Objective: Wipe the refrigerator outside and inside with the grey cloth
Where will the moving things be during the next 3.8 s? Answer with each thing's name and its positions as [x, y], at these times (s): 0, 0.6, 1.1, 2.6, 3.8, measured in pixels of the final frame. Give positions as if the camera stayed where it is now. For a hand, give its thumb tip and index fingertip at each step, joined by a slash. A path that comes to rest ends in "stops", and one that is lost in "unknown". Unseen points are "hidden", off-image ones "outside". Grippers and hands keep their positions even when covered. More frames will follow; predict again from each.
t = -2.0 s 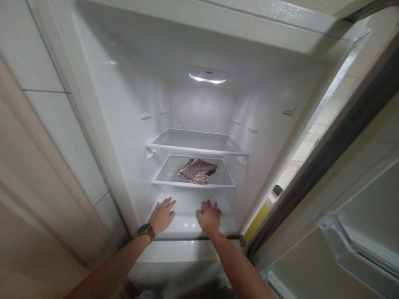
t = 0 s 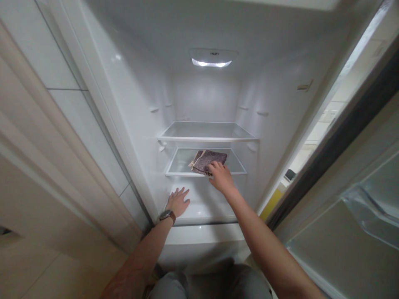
grey-brown patterned cloth: [208, 161] [209, 157] [206, 162] [194, 171] [176, 151]
right hand: [212, 176]/[208, 169] [220, 137]/[220, 138] [204, 159]/[203, 160] [192, 181]/[187, 164] [174, 149]/[174, 144]

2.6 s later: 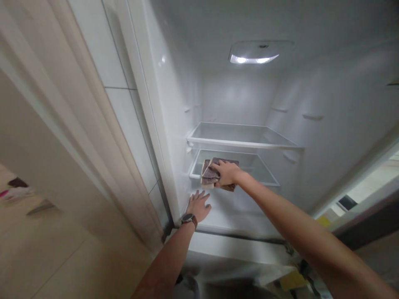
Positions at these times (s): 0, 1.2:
grey-brown patterned cloth: [218, 174] [199, 151]
right hand: [216, 185]/[211, 166] [199, 150]/[199, 144]

